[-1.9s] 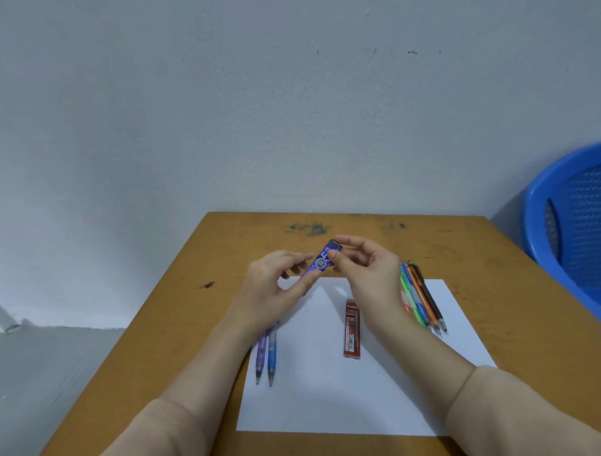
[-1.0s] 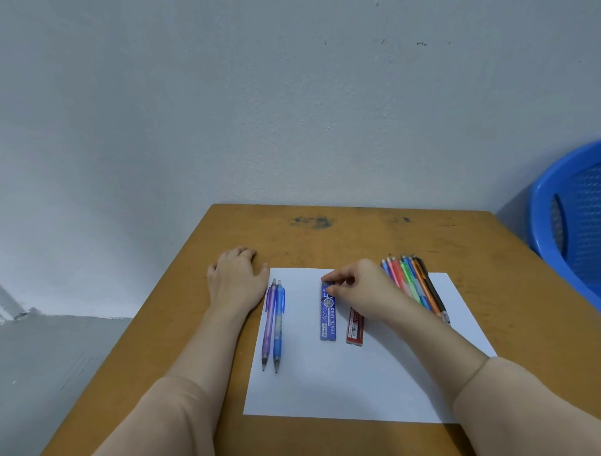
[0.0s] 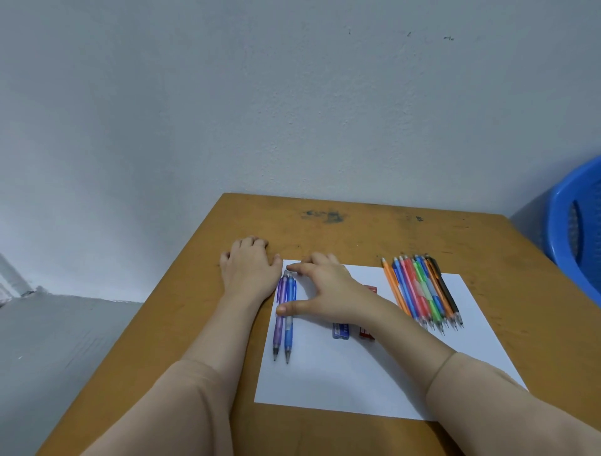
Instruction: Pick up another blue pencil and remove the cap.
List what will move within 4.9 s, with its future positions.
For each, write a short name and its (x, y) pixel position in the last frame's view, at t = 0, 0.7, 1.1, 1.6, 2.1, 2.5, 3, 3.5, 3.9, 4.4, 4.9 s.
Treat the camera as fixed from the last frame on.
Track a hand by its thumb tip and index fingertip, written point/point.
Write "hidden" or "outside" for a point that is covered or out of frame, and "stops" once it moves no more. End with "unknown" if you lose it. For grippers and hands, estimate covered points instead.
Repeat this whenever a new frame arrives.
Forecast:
blue mechanical pencil: (289, 318) (305, 305) (342, 248) (348, 237) (335, 233) (321, 230) (317, 229) (318, 231) (323, 241) (328, 242) (310, 234)
small clear pencil cap: (292, 275) (307, 248) (378, 213) (385, 211) (379, 216) (389, 213) (351, 266) (350, 271) (353, 275) stops
tiny white pencil eraser: hidden hidden hidden hidden hidden (364, 213) (358, 208) (358, 206) (364, 222) (372, 226) (387, 223)
left hand: (275, 249)/(264, 236) (278, 245)/(268, 230) (308, 223)/(302, 216) (343, 243)/(338, 231) (329, 235)/(327, 226) (319, 233)/(316, 226) (317, 233)/(313, 224) (319, 235)/(314, 226) (324, 243)/(319, 236) (329, 245)/(326, 238) (311, 236)/(307, 232)
right hand: (272, 305)/(286, 260) (299, 269)/(302, 244) (362, 221)/(374, 208) (371, 216)/(383, 205) (376, 216)/(372, 208) (389, 215)/(387, 210) (355, 262)/(346, 258) (354, 266)/(340, 258) (359, 241)/(352, 230) (374, 225)/(372, 223) (392, 223)/(387, 223)

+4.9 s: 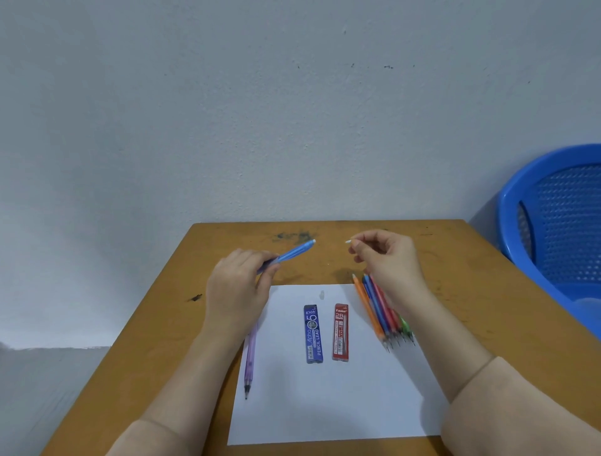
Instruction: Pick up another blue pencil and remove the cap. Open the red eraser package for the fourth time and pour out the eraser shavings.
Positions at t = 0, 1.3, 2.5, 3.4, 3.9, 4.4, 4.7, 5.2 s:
red pencil lead case: (341, 332) (341, 332) (319, 337) stops
blue mechanical pencil: (275, 260) (279, 264) (309, 261) (343, 343) (336, 358) stops
tiny white pencil eraser: (348, 242) (327, 300) stops
left hand: (277, 262)/(274, 258) (283, 266)/(279, 260) (311, 267)/(311, 256) (244, 270)/(242, 263) (244, 275)/(238, 266) (244, 276)/(238, 267) (245, 276)/(238, 266) (247, 266)/(242, 250)
right hand: (354, 240)/(349, 242) (343, 325)/(333, 303) (330, 241)/(336, 218) (339, 301)/(338, 299) (333, 313)/(330, 307) (310, 315)/(310, 293) (301, 358)/(318, 317) (302, 365)/(318, 322)

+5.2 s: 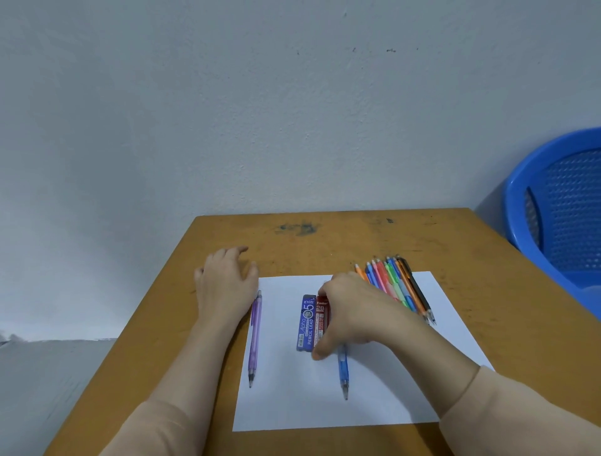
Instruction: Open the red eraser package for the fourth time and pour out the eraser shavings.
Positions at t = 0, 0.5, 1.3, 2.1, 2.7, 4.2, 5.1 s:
red pencil lead case: (321, 325) (312, 267) (306, 259) (311, 259) (336, 229) (328, 245) (332, 246)
left hand: (250, 257)/(244, 242) (303, 255)/(306, 240) (304, 255)/(311, 243) (305, 257)/(313, 248) (295, 246)/(306, 244) (262, 230)/(301, 242) (304, 254)/(300, 239)
right hand: (305, 353)/(321, 311) (291, 299)/(312, 224) (324, 250)/(318, 230) (328, 238)/(319, 239) (331, 228)/(337, 208) (353, 245)/(318, 224) (347, 250)/(319, 231)

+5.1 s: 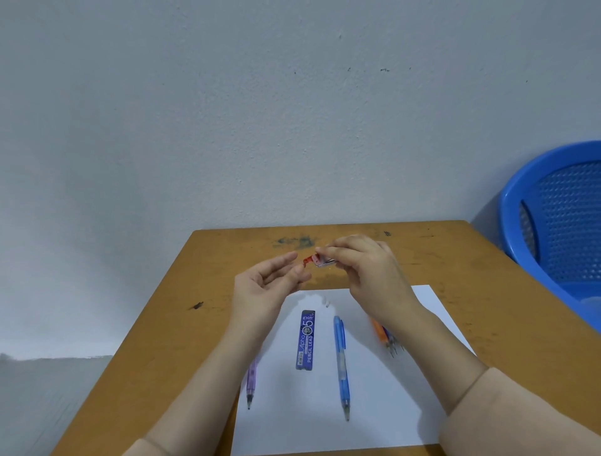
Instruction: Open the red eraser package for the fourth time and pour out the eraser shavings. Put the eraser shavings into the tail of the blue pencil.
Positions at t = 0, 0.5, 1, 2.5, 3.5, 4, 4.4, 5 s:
red pencil lead case: (331, 260) (328, 262) (333, 261) (337, 272) (323, 336) (321, 341) stops
left hand: (303, 270)/(298, 254) (305, 277)/(308, 270) (300, 276)/(300, 275) (292, 272)/(290, 271) stops
right hand: (345, 264)/(317, 246) (344, 265)/(315, 249) (350, 265)/(320, 250) (333, 266)/(327, 238) (317, 321)/(312, 294) (313, 325)/(310, 298) (319, 319)/(316, 294) (340, 339)/(330, 318)

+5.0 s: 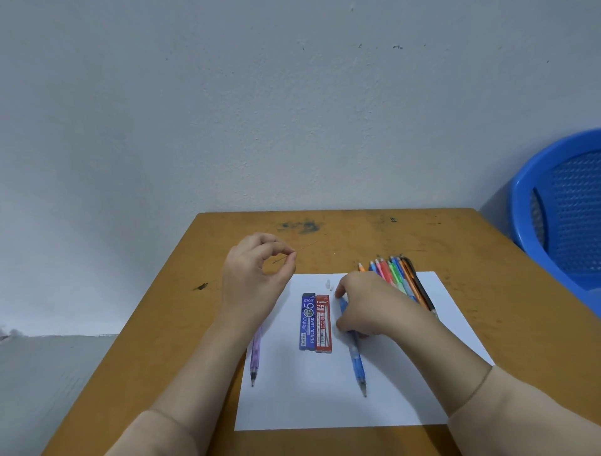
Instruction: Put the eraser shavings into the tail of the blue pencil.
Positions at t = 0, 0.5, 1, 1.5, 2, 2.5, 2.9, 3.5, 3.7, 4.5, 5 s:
blue mechanical pencil: (353, 346) (354, 302) (363, 246) (370, 240) (365, 244) (365, 246) (363, 246) (358, 250) (354, 256) (348, 256) (335, 242)
left hand: (293, 253)/(295, 251) (290, 253)/(290, 251) (287, 247)/(289, 245) (290, 248)/(292, 246) (293, 249)/(295, 249) (292, 250)/(294, 249) (292, 250)/(294, 248) (296, 252)/(296, 251) (300, 253)/(301, 246) (313, 257)/(311, 228) (320, 256)/(315, 230)
right hand: (343, 322)/(334, 301) (336, 283)/(326, 261) (341, 242)/(320, 227) (353, 240)/(323, 230) (349, 243)/(318, 227) (348, 246)/(317, 236) (346, 247)/(315, 236) (339, 249)/(309, 239) (331, 252)/(307, 236) (326, 247)/(313, 228) (335, 223)/(338, 203)

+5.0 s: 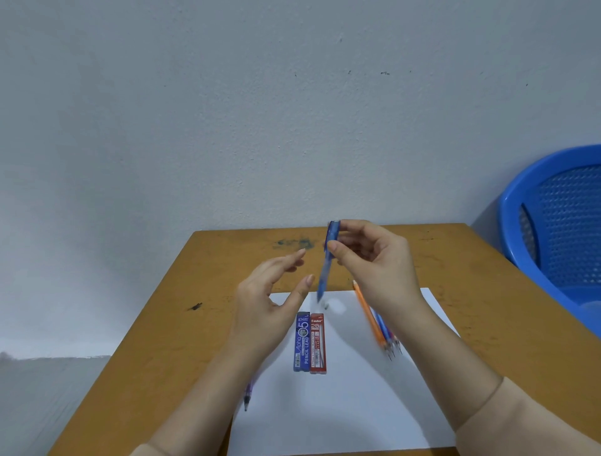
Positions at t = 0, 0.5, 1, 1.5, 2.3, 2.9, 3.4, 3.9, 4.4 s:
blue mechanical pencil: (327, 262) (305, 262) (290, 257) (288, 258) (297, 267) (296, 265) (294, 265) (287, 267) (286, 263)
tiny white pencil eraser: (327, 307) (327, 307) (326, 305) (330, 304) (342, 244) (342, 242) (341, 246) (332, 259) (330, 246)
left hand: (312, 276)/(307, 249) (298, 273)/(298, 260) (285, 269)/(284, 255) (285, 268)/(283, 255) (292, 276)/(294, 263) (292, 274)/(293, 260) (292, 272)/(293, 258) (283, 271)/(283, 258) (285, 270)/(282, 257)
right hand: (327, 243)/(329, 224) (324, 254)/(325, 240) (324, 295)/(327, 287) (331, 298)/(327, 299) (344, 242)/(344, 239) (344, 241)/(343, 238) (344, 245)/(341, 245) (331, 258)/(331, 253) (320, 294)/(313, 286)

